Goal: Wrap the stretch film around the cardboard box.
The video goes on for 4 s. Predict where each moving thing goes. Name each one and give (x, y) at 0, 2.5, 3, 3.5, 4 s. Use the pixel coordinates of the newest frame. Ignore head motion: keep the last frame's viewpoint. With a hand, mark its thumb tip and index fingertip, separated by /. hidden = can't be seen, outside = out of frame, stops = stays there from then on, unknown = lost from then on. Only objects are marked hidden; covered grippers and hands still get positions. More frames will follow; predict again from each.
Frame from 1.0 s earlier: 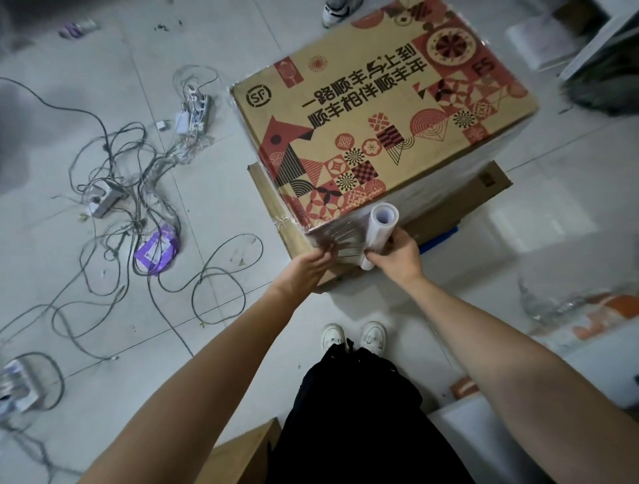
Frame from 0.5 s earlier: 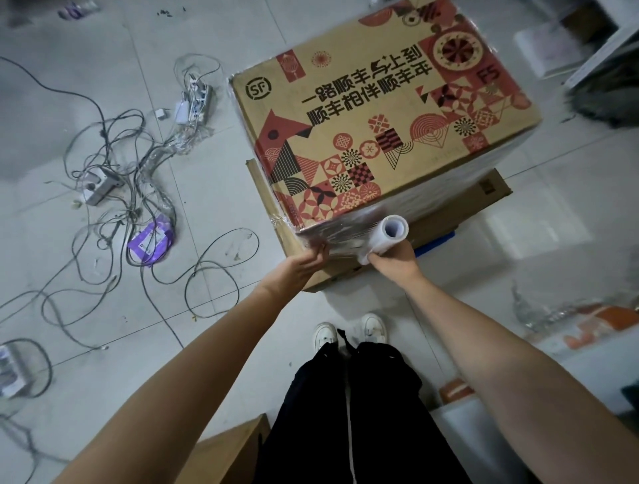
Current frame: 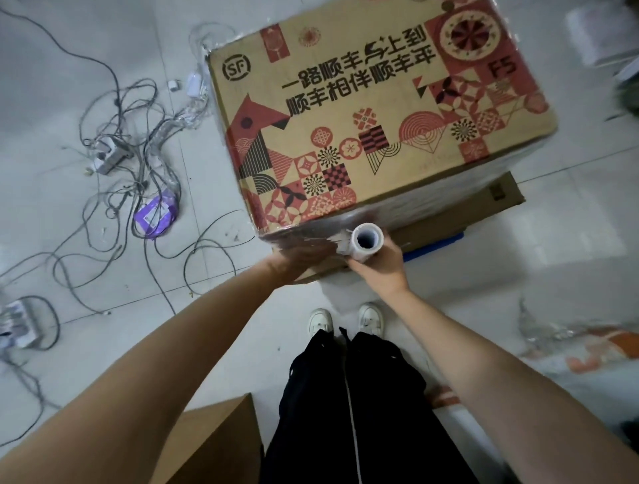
roll of clear stretch film: (364, 244) (383, 231) (380, 225) (385, 225) (393, 229)
right hand: (346, 263)/(363, 244) (375, 252)/(379, 228) (371, 247)/(378, 221) (362, 241)/(385, 225) (363, 244)/(386, 225)

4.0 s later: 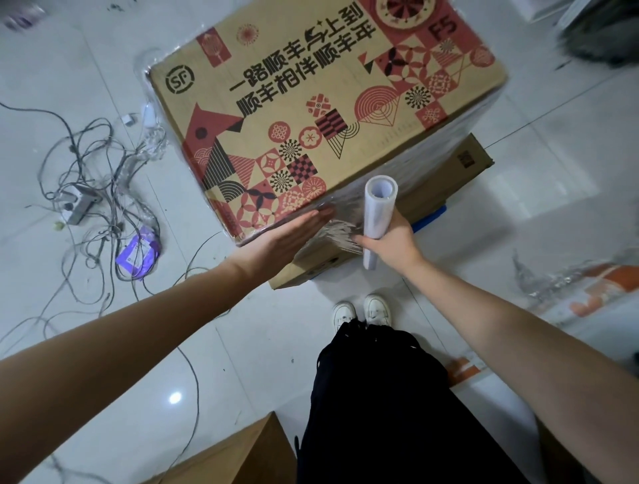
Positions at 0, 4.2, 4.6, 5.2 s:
roll of clear stretch film: (377, 218) (416, 181) (418, 181) (425, 179)
right hand: (351, 239)/(369, 216) (403, 209)/(418, 174) (404, 205)/(417, 174) (396, 193)/(423, 172)

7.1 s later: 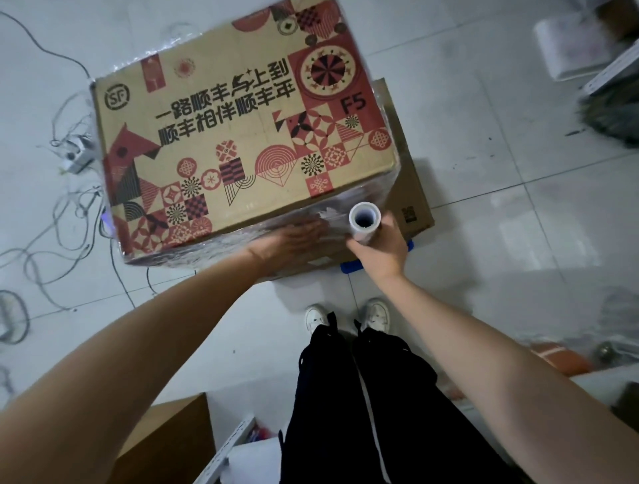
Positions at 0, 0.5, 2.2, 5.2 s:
roll of clear stretch film: (363, 223) (379, 216) (403, 195) (410, 186)
left hand: (297, 241)/(325, 232) (296, 238)/(323, 230) (331, 248)/(365, 250) (355, 229)/(393, 209)
right hand: (345, 239)/(368, 226) (358, 238)/(368, 214) (400, 219)/(399, 191) (399, 206)/(407, 171)

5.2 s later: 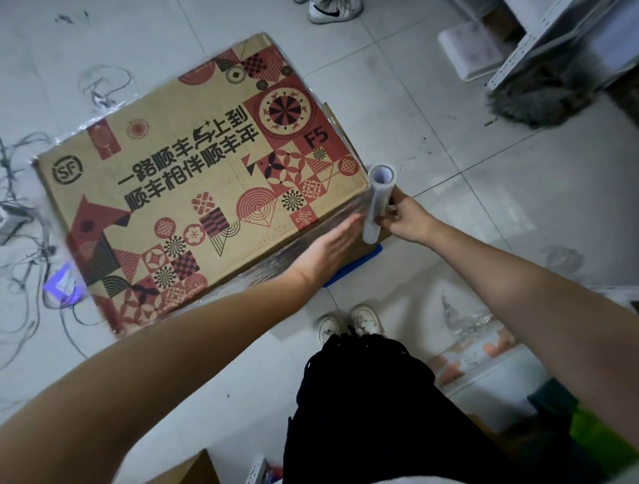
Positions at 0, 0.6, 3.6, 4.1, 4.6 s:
roll of clear stretch film: (377, 202) (377, 194) (341, 151) (339, 148) (329, 134)
left hand: (339, 252)/(371, 227) (328, 239)/(363, 224) unknown
right hand: (373, 222)/(372, 189) (381, 217)/(368, 193) (363, 159)/(337, 152) (361, 158)/(336, 154) (352, 139)/(322, 137)

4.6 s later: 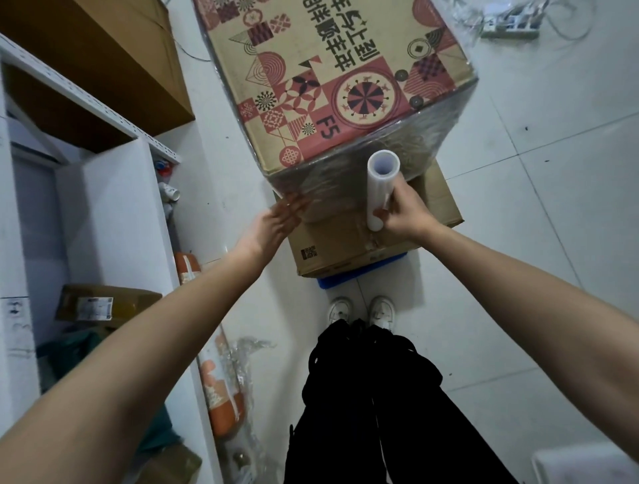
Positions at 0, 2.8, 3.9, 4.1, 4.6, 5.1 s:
roll of clear stretch film: (380, 188) (386, 175) (386, 177) (394, 175) (408, 172) (422, 166)
right hand: (372, 212)/(380, 180) (387, 195)/(387, 182) (367, 197)/(388, 182) (371, 196)/(388, 180) (387, 189)/(401, 161) (411, 184)/(414, 166)

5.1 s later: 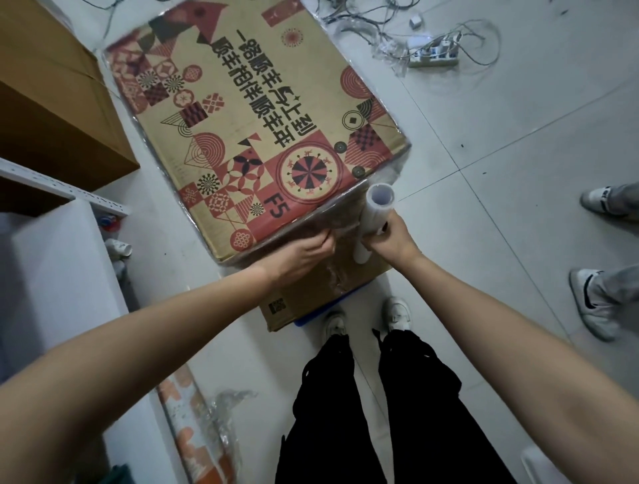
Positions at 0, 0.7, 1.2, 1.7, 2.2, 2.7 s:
roll of clear stretch film: (372, 221) (382, 215) (385, 215) (388, 213) (402, 203) (406, 205)
left hand: (313, 254)/(327, 245) (301, 243)/(337, 235) (307, 240)/(339, 233) (299, 242)/(339, 244) (294, 260)/(333, 232) (291, 263)/(327, 231)
right hand: (365, 238)/(365, 221) (373, 236)/(376, 215) (371, 234)/(379, 210) (372, 232)/(379, 199) (393, 226)/(392, 192) (381, 219)/(391, 191)

